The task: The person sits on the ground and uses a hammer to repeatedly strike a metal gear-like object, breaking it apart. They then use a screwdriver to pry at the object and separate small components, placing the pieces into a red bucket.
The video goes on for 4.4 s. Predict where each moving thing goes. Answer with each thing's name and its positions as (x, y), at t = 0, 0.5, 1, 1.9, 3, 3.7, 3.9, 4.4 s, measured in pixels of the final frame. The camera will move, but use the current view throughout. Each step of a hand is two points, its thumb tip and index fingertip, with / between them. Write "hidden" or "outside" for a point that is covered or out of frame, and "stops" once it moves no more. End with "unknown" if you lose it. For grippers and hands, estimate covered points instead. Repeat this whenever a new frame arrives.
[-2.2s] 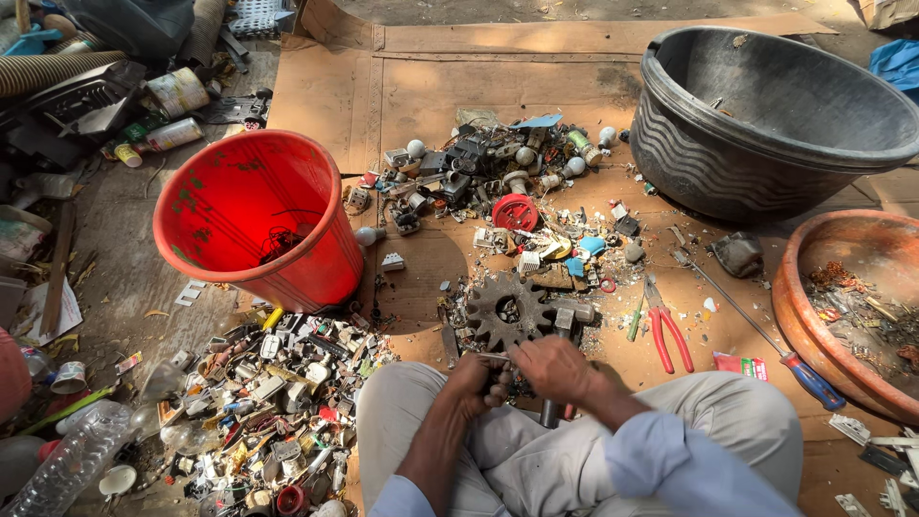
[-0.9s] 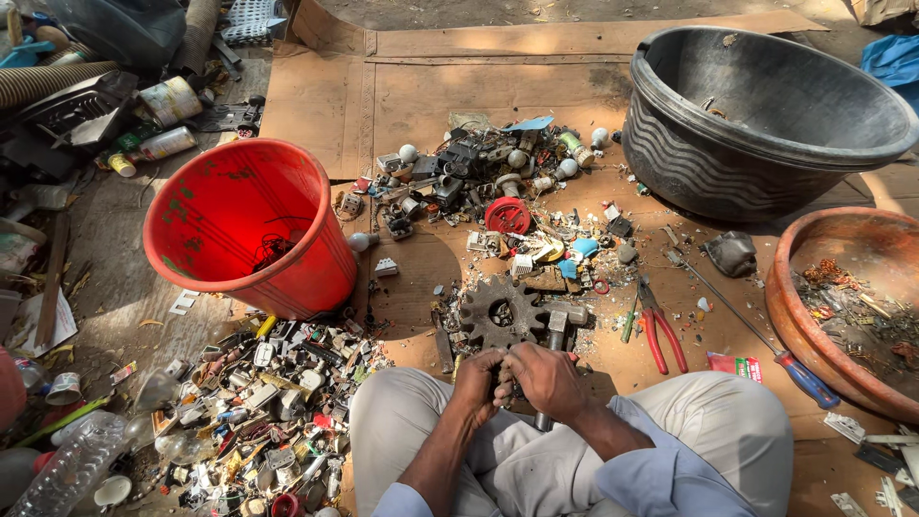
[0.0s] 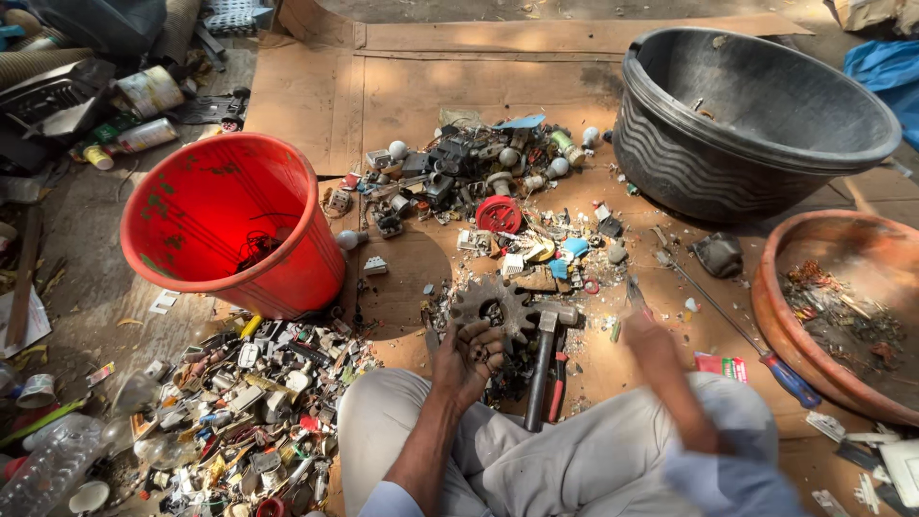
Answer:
small thin screwdriver: hidden (487, 354) (510, 341) (481, 375) (477, 370) (482, 363) (495, 356) (530, 341)
small electrical component with metal contacts: (475, 352) (474, 348) (471, 353) (463, 354) (468, 358) (474, 356) (479, 351) (500, 351)
left hand: (448, 320)/(486, 326) (464, 331)/(484, 322) (458, 331)/(480, 321) (464, 335)/(458, 312) (464, 345)/(465, 321) (462, 332)/(479, 329) (465, 332)/(482, 332) (500, 351)/(508, 344)
right hand: (630, 316)/(627, 317) (483, 364)/(488, 352) (508, 351)/(510, 360) (488, 392)/(485, 372) (481, 383)/(485, 384) (482, 375)/(482, 369) (493, 360)/(486, 359) (514, 348)/(508, 346)

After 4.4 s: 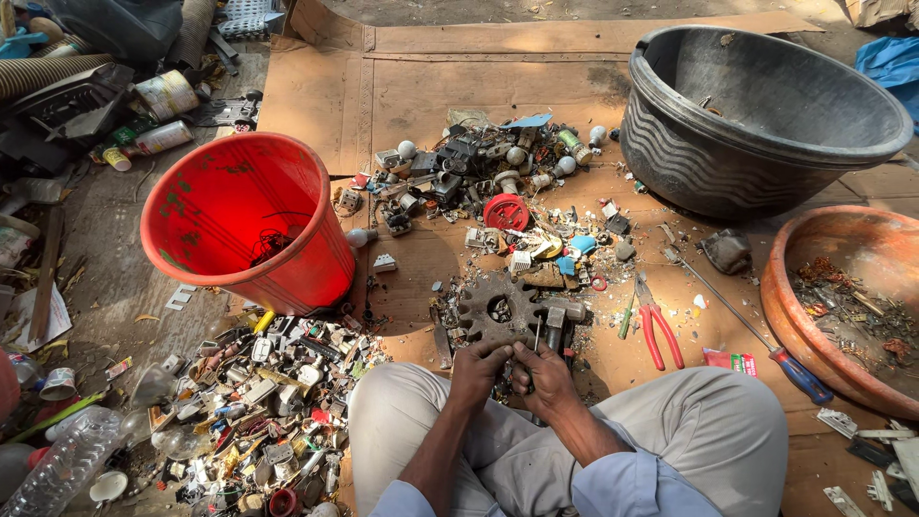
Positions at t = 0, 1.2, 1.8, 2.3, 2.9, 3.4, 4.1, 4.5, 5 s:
small thin screwdriver: (537, 339) (750, 318) (616, 334) (514, 345) (499, 357) (501, 355) (526, 336) (513, 344) (496, 354)
small electrical component with metal contacts: (507, 349) (477, 361) (476, 356) (494, 344) (481, 342) (488, 352) (493, 341) (496, 344) (482, 346)
left hand: (507, 349)/(515, 342) (440, 321)/(485, 320) (429, 326)/(479, 313) (487, 333)/(507, 328) (469, 327)/(484, 328) (485, 338)/(499, 337) (481, 327)/(499, 336) (486, 329)/(507, 328) (473, 326)/(489, 322)
right hand: (521, 346)/(516, 343) (751, 292)/(754, 290) (486, 365)/(485, 352) (499, 356)/(502, 363) (501, 368)/(498, 352) (501, 361)/(501, 343) (520, 340)/(521, 342) (506, 350)/(503, 344) (507, 375)/(499, 351)

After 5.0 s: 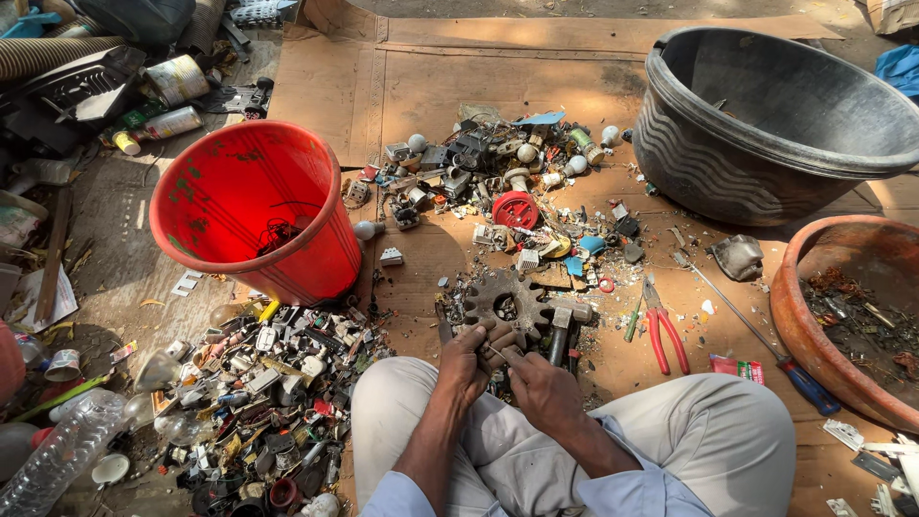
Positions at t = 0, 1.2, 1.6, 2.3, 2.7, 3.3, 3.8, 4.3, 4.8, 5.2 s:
small thin screwdriver: (501, 353) (497, 356) (501, 358) (518, 345) (537, 342) (515, 410) (514, 392) (513, 375) (512, 359) (525, 331)
small electrical component with metal contacts: (487, 345) (487, 349) (485, 346) (505, 345) (515, 347) (513, 384) (498, 355) (486, 340) (490, 342) (507, 339)
left hand: (479, 325)/(494, 321) (485, 332)/(498, 329) (475, 329)/(490, 325) (500, 340)/(512, 338) (513, 348)/(519, 343) (515, 376)/(512, 385) (476, 323)/(516, 338) (480, 325)/(493, 307) (478, 327)/(492, 315) (500, 334)/(509, 339)
right hand: (512, 374)/(504, 350) (512, 378)/(498, 357) (504, 372)/(497, 353) (510, 353)/(508, 351) (522, 347)/(524, 353) (538, 393)/(534, 381) (606, 319)/(604, 313) (642, 313)/(643, 311) (506, 362)/(507, 344) (517, 337)/(514, 342)

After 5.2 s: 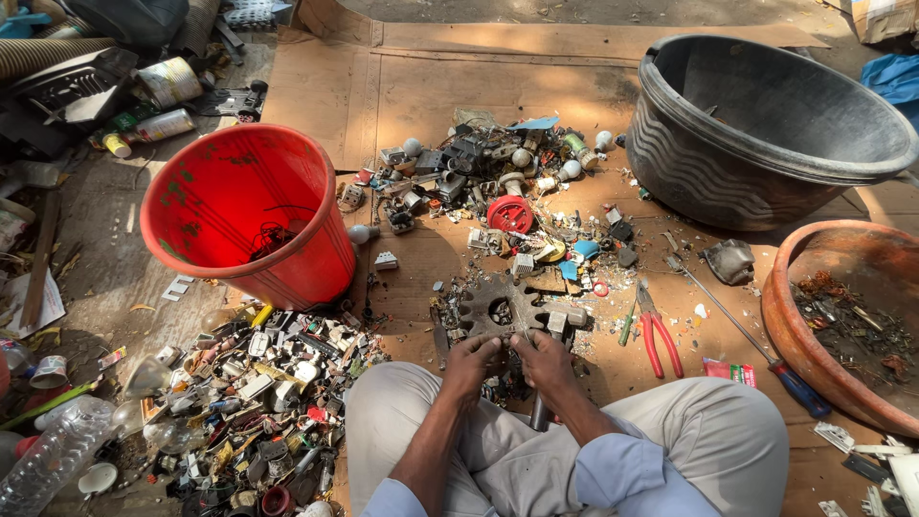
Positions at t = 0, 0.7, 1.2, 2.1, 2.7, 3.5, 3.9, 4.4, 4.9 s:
small thin screwdriver: (523, 335) (534, 330) (530, 334) (538, 329) (533, 330) (532, 331) (521, 346) (518, 376) (515, 406)
small electrical component with metal contacts: (504, 342) (480, 322) hidden hidden hidden hidden hidden hidden hidden
small dark socket piece: hidden hidden hidden hidden (495, 309) (476, 304) (473, 302) (461, 314) (456, 309)
left hand: (498, 337)/(506, 342) (481, 315)/(479, 310) (454, 342)/(445, 336) (450, 311)/(445, 302) (495, 314)/(490, 308) (484, 308)/(482, 303) (476, 303)/(473, 301) (478, 321)/(461, 317) (467, 313)/(456, 311)
right hand: (514, 340)/(511, 345) (527, 340)/(522, 342) (523, 344)/(518, 342) (531, 342)/(527, 342) (529, 342)/(524, 341) (529, 344)/(524, 343) (522, 357)/(526, 357) (540, 373)/(556, 352) (545, 349)/(544, 352)

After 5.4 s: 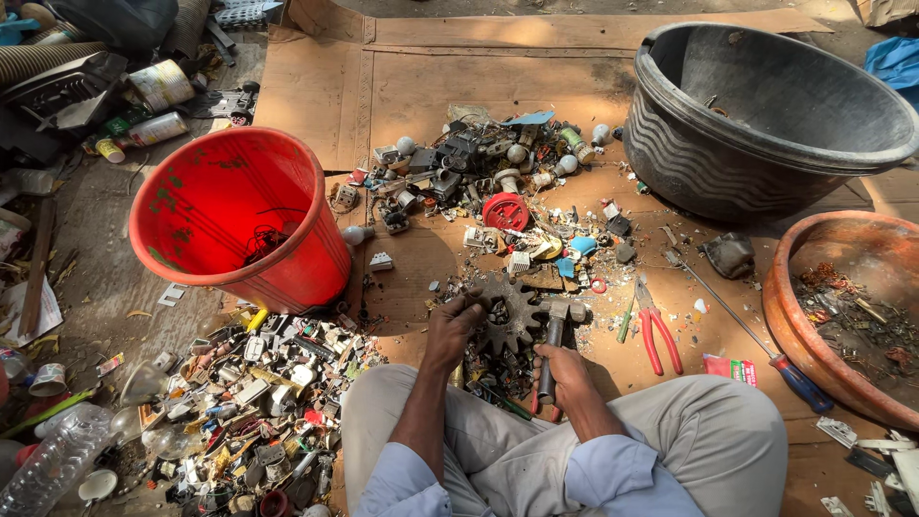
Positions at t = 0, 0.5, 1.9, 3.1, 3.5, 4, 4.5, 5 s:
metal hammer: (554, 339) (557, 336) (549, 321) (575, 315) (582, 309) (570, 321) (574, 322) (567, 319)
small dark socket piece: (481, 303) (491, 306) (498, 314) stops
left hand: (479, 308)/(482, 291) (491, 313)/(497, 304) (485, 326)/(501, 309) (482, 331)/(498, 311) (481, 332)/(498, 309) (481, 338)/(494, 310) (486, 326)/(494, 312) (485, 325)/(496, 314)
right hand: (538, 347)/(537, 351) (539, 347)/(539, 350) (545, 352)/(551, 329) (562, 352)/(575, 331) (574, 351)/(577, 335) (565, 359)/(571, 342) (566, 358)/(575, 337) (559, 352)/(573, 341)

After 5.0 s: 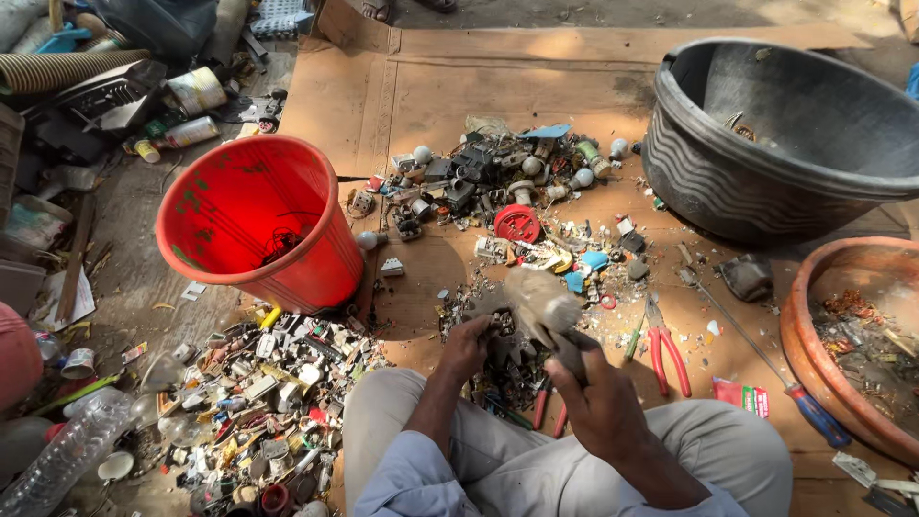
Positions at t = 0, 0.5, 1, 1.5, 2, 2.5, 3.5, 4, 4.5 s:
metal hammer: (557, 335) (558, 357) (584, 385) (565, 382) (576, 370) stops
small dark socket piece: (501, 322) (492, 323) (479, 324) (466, 325) (523, 362) (524, 367) (526, 373) stops
left hand: (488, 335)/(499, 325) (491, 327)/(492, 324) (436, 328)/(435, 332) (487, 345)/(484, 331) (521, 368)/(525, 369) (517, 365)/(523, 365) (517, 369)/(520, 371) (517, 362)/(526, 367) (520, 366)/(528, 372)
right hand: (554, 368)/(569, 356) (551, 382)/(559, 390) (569, 377)/(568, 385) (552, 385)/(565, 362) (532, 369)/(527, 364) (534, 376)/(521, 372) (541, 372)/(532, 377) (539, 370)/(529, 376) (536, 374)/(537, 368)

